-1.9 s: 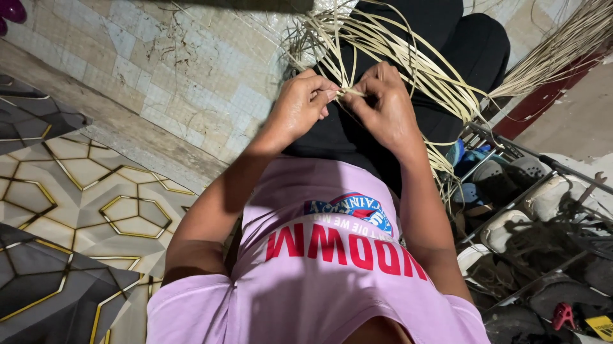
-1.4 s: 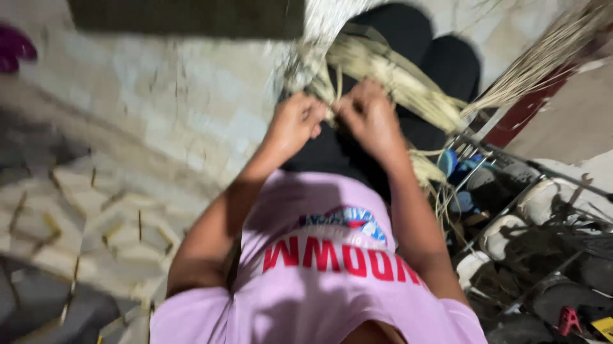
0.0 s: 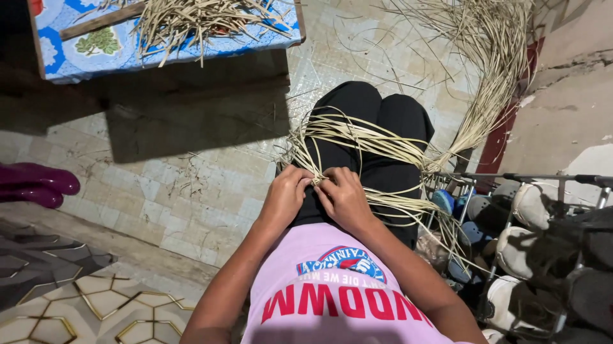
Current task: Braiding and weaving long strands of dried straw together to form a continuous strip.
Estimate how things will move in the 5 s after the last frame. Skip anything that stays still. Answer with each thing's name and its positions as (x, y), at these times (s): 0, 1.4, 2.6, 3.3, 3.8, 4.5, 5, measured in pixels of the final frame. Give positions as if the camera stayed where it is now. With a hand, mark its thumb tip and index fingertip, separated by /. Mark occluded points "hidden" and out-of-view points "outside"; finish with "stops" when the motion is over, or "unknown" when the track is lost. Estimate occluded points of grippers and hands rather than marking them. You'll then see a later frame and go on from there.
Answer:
partly braided bunch of straw strands: (318, 177) (318, 176) (314, 172) (320, 164) (324, 159) (321, 160) (326, 164)
left hand: (309, 179)/(312, 178) (316, 180)/(312, 179) (310, 167)/(308, 171) (314, 169)/(313, 164) (314, 158)/(317, 156) (314, 163)/(316, 167) (316, 164)/(318, 162)
right hand: (316, 188)/(321, 188) (316, 189)/(321, 189) (315, 189)/(319, 182) (324, 173)/(329, 175) (333, 156)/(341, 160) (323, 151)/(330, 155) (328, 179)/(335, 175)

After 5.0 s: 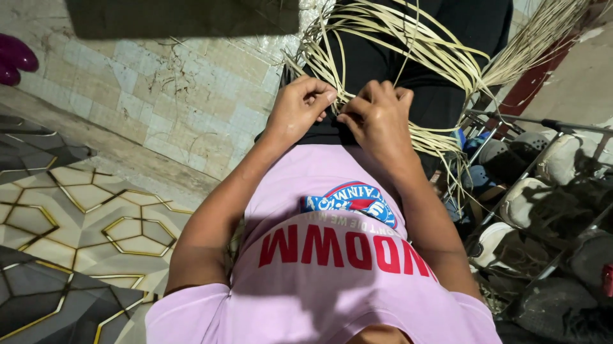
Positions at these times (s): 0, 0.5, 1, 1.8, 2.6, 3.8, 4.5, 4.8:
left hand: (330, 95)/(332, 92) (330, 97)/(334, 98) (333, 101)/(335, 96) (332, 103)/(333, 102) (332, 100)/(330, 105) (330, 105)/(330, 104) (330, 109)/(333, 104) (326, 108)/(335, 96)
right hand: (340, 116)/(350, 113) (343, 87)/(346, 86) (343, 93)/(347, 94) (344, 92)/(349, 95) (344, 85)/(347, 87) (356, 118)/(357, 111) (358, 105)/(354, 95) (348, 104)/(352, 106)

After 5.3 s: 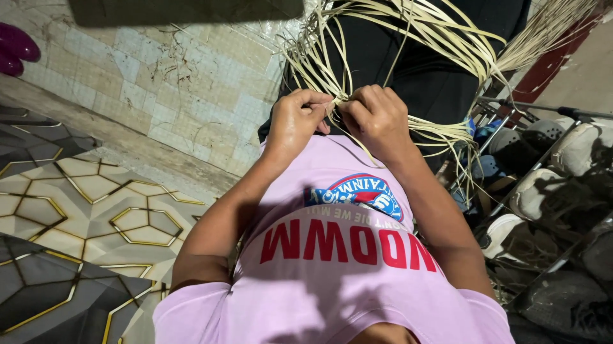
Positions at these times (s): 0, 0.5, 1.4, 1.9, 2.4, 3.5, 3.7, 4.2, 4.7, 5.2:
partly braided bunch of straw strands: (338, 101) (336, 100) (333, 93) (330, 89) (332, 90) (332, 90) (335, 91) (335, 92) (329, 90) (330, 92)
left hand: (325, 107)/(331, 99) (325, 105)/(330, 96) (319, 97)/(329, 87) (317, 97)/(328, 84) (322, 95)/(327, 88) (325, 91)/(325, 89) (327, 92)/(327, 87) (327, 95)/(328, 89) stops
right hand: (344, 101)/(346, 107) (343, 99)/(347, 97) (340, 98)/(341, 97) (337, 91)/(340, 91) (333, 92)/(337, 96) (338, 93)/(348, 89) (341, 96)/(347, 95) (336, 101)/(343, 107) (333, 102)/(329, 87) (339, 98)/(339, 93)

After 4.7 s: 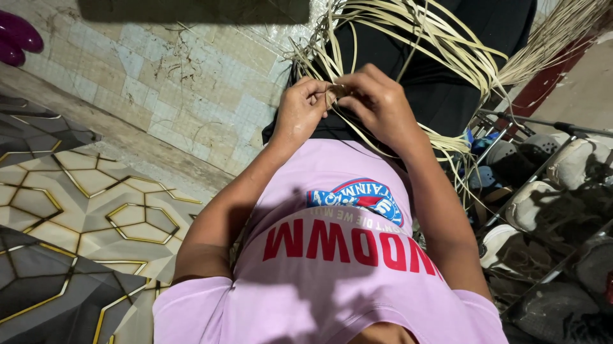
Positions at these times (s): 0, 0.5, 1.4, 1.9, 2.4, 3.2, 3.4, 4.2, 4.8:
partly braided bunch of straw strands: (337, 91) (336, 92) (349, 97) (349, 92) (348, 92) (352, 95) (364, 94) (403, 95) (403, 95)
left hand: (330, 97)/(334, 89) (329, 96)/(335, 91) (338, 95)/(338, 93) (332, 87)/(338, 81) (327, 90)/(337, 83) (336, 91)/(340, 85) (336, 90)/(339, 84) (396, 92)/(392, 86) (400, 47)/(402, 49)
right hand: (340, 102)/(337, 88) (346, 98)/(346, 94) (349, 117)/(346, 117) (357, 110)/(353, 103) (352, 104)/(350, 104) (354, 117)/(354, 112) (367, 120)/(369, 118) (393, 109)/(396, 106) (432, 62)/(441, 63)

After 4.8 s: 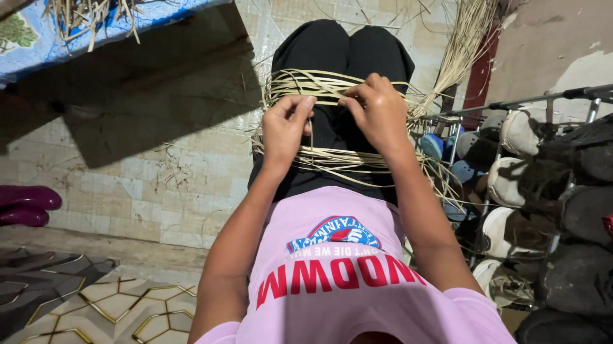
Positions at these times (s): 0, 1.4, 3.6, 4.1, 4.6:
single long straw strand: (327, 102) (343, 93) (216, 154) (286, 183) (308, 149)
left hand: (310, 101)/(314, 102) (343, 97)/(346, 91) unknown
right hand: (343, 102)/(350, 99) (356, 97)/(354, 98) (397, 79)/(398, 82) (321, 157)/(314, 157) (319, 151)/(322, 149)

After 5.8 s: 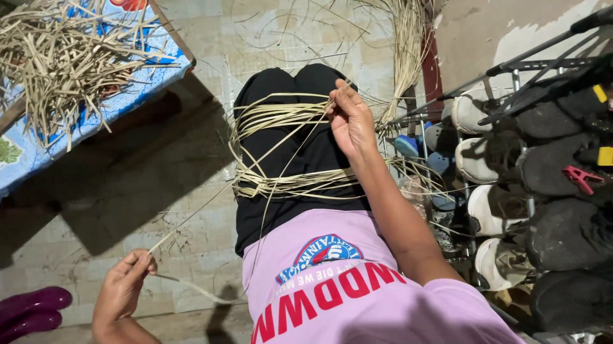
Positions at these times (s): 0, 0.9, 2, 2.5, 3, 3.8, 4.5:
partly braided bunch of straw strands: (265, 184) (265, 184) (265, 184) (265, 184) (265, 184) (265, 184) (237, 190)
single long straw strand: (244, 172) (308, 147) (243, 150) (222, 146) (287, 177) (200, 195) hidden
left hand: (144, 258)/(153, 261) (166, 205)/(161, 198) (115, 209)/(95, 221) (118, 211)/(99, 221) (277, 179)/(267, 188) (61, 237)/(51, 232) (260, 181)/(257, 180)
right hand: (341, 92)/(340, 84) (468, 71)/(495, 64) (374, 98)/(379, 102) (442, 76)/(445, 64) (291, 185)/(292, 178) (288, 152)/(287, 153) (270, 174)/(271, 172)

